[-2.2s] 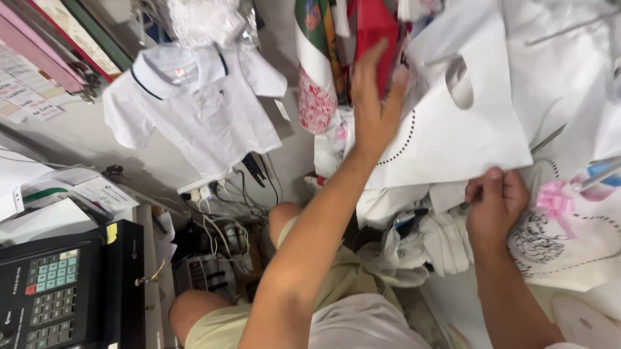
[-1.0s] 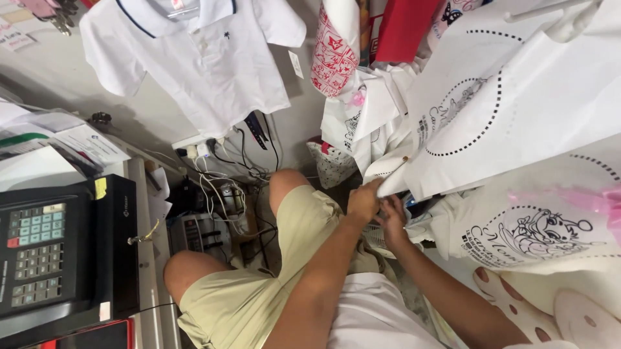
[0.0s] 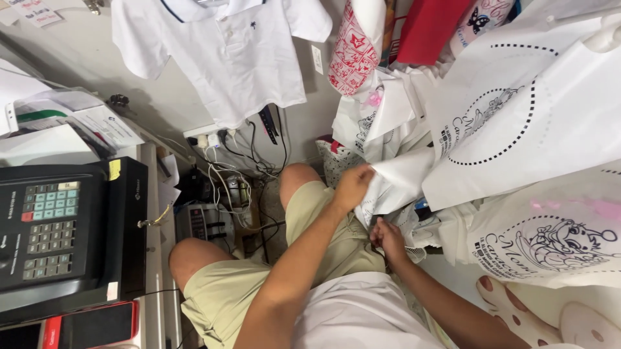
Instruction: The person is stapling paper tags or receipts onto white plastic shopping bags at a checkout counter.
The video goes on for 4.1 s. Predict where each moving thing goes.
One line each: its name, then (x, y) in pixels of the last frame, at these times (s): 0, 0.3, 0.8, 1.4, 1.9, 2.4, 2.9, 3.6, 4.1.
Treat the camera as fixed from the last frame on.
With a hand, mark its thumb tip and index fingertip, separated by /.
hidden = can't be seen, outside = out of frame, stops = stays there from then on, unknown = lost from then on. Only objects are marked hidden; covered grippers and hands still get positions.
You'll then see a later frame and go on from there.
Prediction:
small white printed shopping bag: (396, 184) (339, 156) (271, 196) (244, 232) (240, 249) (217, 272) (222, 276) (219, 280) (255, 276)
small printed paper tag: hidden hidden hidden outside outside outside outside (170, 347) (184, 304)
left hand: (376, 171)/(381, 172) (304, 153)/(308, 153) (288, 218)/(276, 205) (195, 253)/(191, 258) (227, 258)/(217, 254) (164, 327)/(154, 323) outside (172, 337)/(165, 330) (180, 309)/(194, 306)
right hand: (379, 215)/(374, 229) (368, 222)/(366, 237) (261, 214)/(254, 193) (258, 189)/(256, 180) (216, 248)/(202, 229) (210, 266)/(218, 269) (218, 270)/(226, 272) (221, 284)/(202, 283) (226, 295)/(194, 270)

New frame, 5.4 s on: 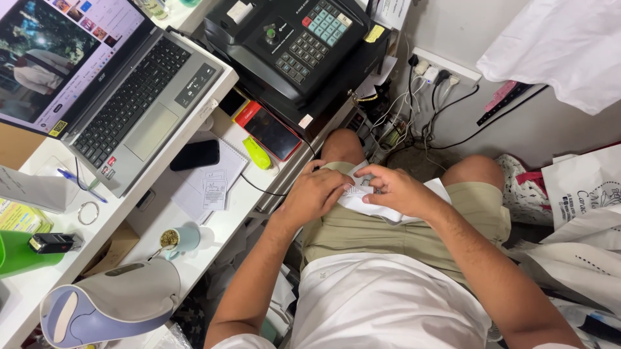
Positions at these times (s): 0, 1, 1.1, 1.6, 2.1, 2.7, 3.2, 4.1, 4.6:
small white printed shopping bag: (388, 202) (367, 201) (368, 200) (374, 194) (381, 189) (378, 193) (366, 191) (346, 178) (355, 203)
small printed paper tag: (355, 192) (361, 193) (361, 194) (364, 184) (376, 176) (363, 182) (356, 179) (316, 210) (320, 211)
neon green and white stapler: (257, 152) (257, 152) (257, 152) (257, 152) (257, 152) (257, 152) (257, 152) (252, 147) (317, 162)
left hand: (349, 187)/(350, 184) (349, 198)/(357, 188) (350, 194)/(357, 185) (357, 186)/(357, 183) (366, 218)/(370, 176) (365, 188)/(362, 182) (349, 184)/(347, 183) (313, 212)/(316, 209) (319, 212)/(321, 213)
right hand: (363, 203)/(356, 179) (360, 198)/(360, 183) (362, 197)/(366, 195) (369, 187)/(367, 180) (377, 178)/(369, 164) (370, 181)/(373, 181) (362, 186)/(358, 174) (253, 164)/(268, 153) (336, 168)/(325, 152)

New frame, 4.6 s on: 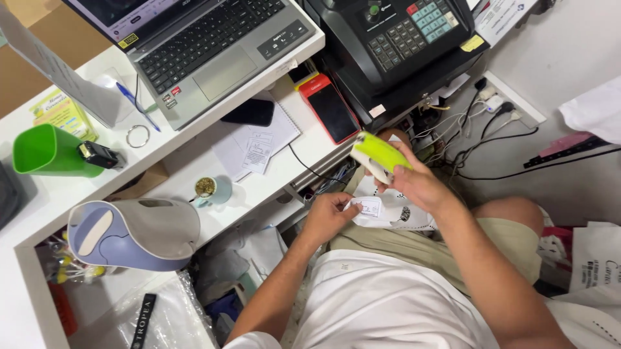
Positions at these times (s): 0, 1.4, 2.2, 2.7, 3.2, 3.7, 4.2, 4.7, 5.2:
small white printed shopping bag: (398, 208) (396, 178) (393, 178) (393, 192) (348, 172) (308, 124) (271, 129) (269, 136) (269, 136)
small printed paper tag: (367, 207) (378, 205) (385, 213) (368, 209) (301, 184) (254, 166) (243, 172) (230, 179) (230, 179)
neon green and white stapler: (380, 157) (406, 189) (424, 203) (448, 198) (461, 208) (432, 212) (390, 216) (399, 204) (389, 208)
left hand: (359, 207)/(359, 208) (397, 225)/(384, 196) (402, 237)/(398, 199) (371, 216)/(371, 205) (299, 165)/(293, 157) (222, 112)/(205, 123) (196, 116)/(169, 132) (293, 150)/(261, 137) (390, 214)/(381, 201)
right hand: (396, 169)/(385, 150) (399, 214)/(403, 178) (412, 227)/(414, 185) (467, 185)/(441, 169) (476, 194)/(450, 185) (438, 198)/(416, 189) (387, 200)/(373, 199) (412, 187)/(402, 180) (397, 212)/(398, 194)

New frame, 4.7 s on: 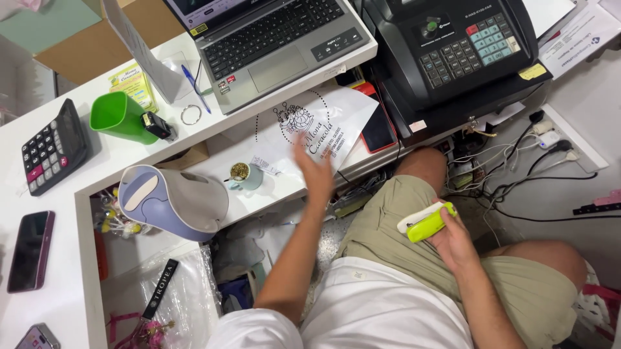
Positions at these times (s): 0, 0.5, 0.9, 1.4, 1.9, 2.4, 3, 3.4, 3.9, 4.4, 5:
neon green and white stapler: (427, 222) (417, 223) (423, 234) (393, 229) (388, 237) (413, 245) (413, 237) (408, 239) (407, 237) (413, 241) (411, 239)
left hand: (330, 150)/(302, 132) (417, 230)/(409, 215) (406, 228)/(399, 210) (371, 193)/(374, 182) (363, 191)/(372, 181) (394, 192)/(410, 188) (417, 203)/(420, 199) (394, 199)/(397, 191) (342, 203)/(344, 174) (363, 181)/(348, 169) (348, 194)/(341, 165)
right hand: (445, 207)/(435, 199) (424, 229)/(428, 212) (446, 222)/(448, 219) (413, 246)/(411, 233) (397, 267)/(405, 258) (413, 243)/(413, 229) (413, 237)/(412, 228) (408, 236)/(408, 232) (408, 235)/(407, 236) (416, 236)/(412, 236) (414, 234)/(408, 233)

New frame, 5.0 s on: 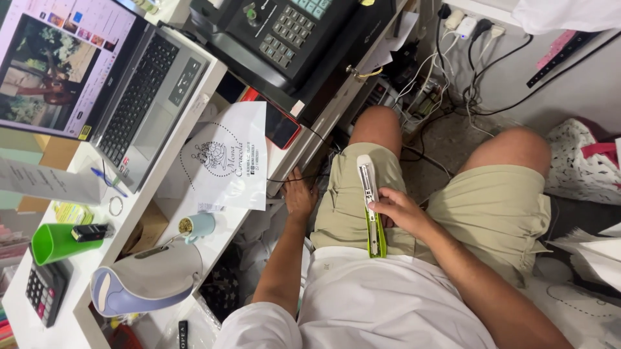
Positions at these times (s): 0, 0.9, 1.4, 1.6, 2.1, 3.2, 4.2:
neon green and white stapler: (372, 207) (377, 198) (377, 201) (380, 202) (376, 202) (380, 201) (384, 196)
left hand: (316, 186)/(295, 165) (311, 197)/(295, 176) (287, 189)/(303, 191) (290, 193)/(297, 190) (295, 195)/(290, 204) (303, 193)/(293, 190) (316, 192)/(308, 181)
right hand: (368, 203)/(370, 201) (375, 195)/(373, 189) (376, 202)/(374, 183) (378, 201)/(377, 182) (373, 202)/(372, 183) (377, 201)/(374, 184) (381, 197)/(379, 180)

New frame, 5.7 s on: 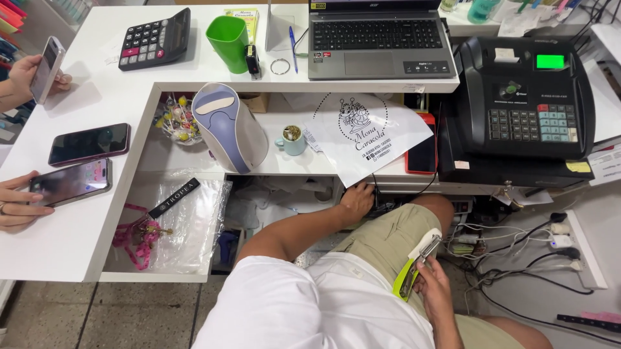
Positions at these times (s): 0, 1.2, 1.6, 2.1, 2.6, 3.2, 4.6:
neon green and white stapler: (416, 264) (412, 262) (408, 259) (411, 266) (411, 291) (394, 268) (403, 273)
small red staple box: hidden hidden hidden hidden hidden (360, 202) (393, 233)
left hand: (365, 205)/(371, 197) (368, 201)/(366, 200) (366, 205)/(367, 198) (363, 209)/(367, 198) (360, 218)/(368, 196) (359, 208)/(363, 193) (394, 240)/(405, 224)
right hand: (419, 263)/(423, 252) (416, 261)/(420, 249) (409, 248)/(411, 243) (399, 258)/(404, 251) (397, 292)/(401, 283) (408, 256)/(407, 248) (400, 238)/(402, 242)

